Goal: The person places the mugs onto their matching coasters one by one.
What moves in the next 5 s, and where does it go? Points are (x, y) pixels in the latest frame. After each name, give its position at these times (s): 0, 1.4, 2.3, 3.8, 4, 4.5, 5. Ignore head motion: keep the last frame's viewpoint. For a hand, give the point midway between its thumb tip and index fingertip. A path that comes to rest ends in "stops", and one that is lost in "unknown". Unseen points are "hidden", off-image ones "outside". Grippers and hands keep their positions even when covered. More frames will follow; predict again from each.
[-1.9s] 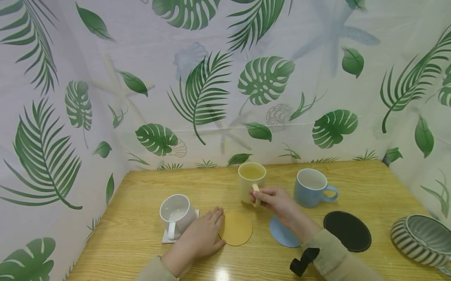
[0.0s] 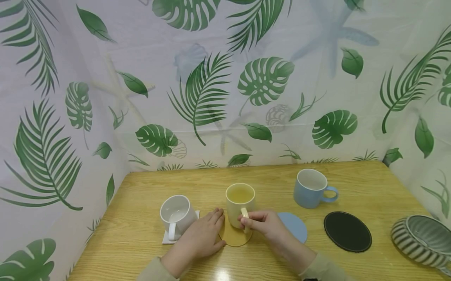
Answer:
yellow mug: (240, 205) (236, 213) (233, 217) (233, 217) stops
right hand: (244, 213) (238, 224) (233, 231) (233, 230) (234, 230) (239, 231) (242, 231)

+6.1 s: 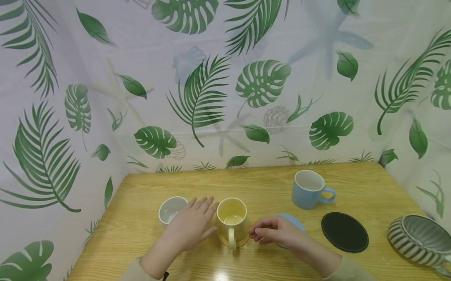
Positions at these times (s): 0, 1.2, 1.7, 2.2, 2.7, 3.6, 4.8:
left hand: (225, 209) (239, 208) (247, 207) (259, 208) (269, 212) (276, 217) (284, 224)
right hand: (257, 224) (279, 205) (285, 202) (296, 200) (308, 197) (324, 194) (341, 191)

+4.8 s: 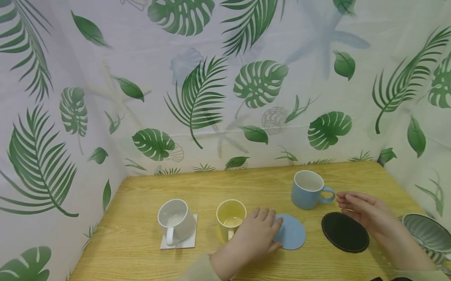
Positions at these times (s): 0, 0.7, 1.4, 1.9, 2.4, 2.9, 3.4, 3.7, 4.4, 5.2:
right hand: (340, 191) (344, 191) (344, 189) (342, 188) (341, 185) (339, 185) (335, 185) (334, 185) (328, 186) (323, 187)

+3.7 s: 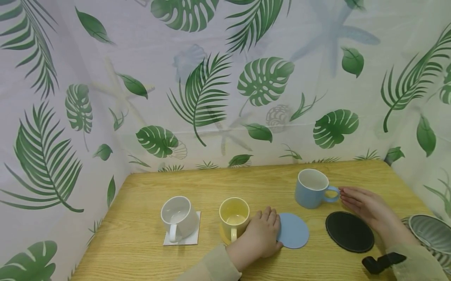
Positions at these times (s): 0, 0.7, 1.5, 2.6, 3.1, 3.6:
right hand: (339, 185) (332, 185) (328, 186) (330, 189) (331, 188) (334, 186)

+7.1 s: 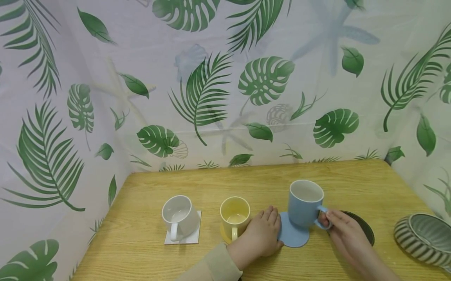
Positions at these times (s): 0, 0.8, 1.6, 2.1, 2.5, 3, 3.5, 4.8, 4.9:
blue mug: (306, 204) (301, 208) (298, 213) (297, 216) stops
right hand: (322, 210) (316, 215) (311, 220) (308, 224) (302, 229) (297, 230) (295, 231) (302, 232) (304, 231)

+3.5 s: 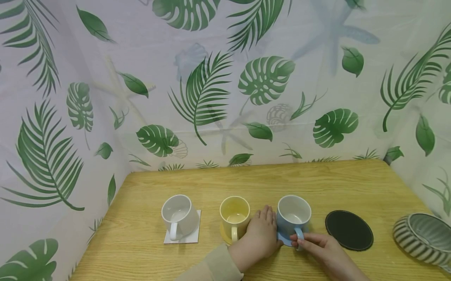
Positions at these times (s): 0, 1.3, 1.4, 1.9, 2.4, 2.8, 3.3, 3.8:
left hand: (282, 220) (280, 223) (279, 223) (279, 218) (281, 208) (290, 206) (301, 209) (308, 214)
right hand: (295, 230) (302, 231) (303, 231) (309, 225) (315, 220) (321, 214) (331, 210) (344, 208)

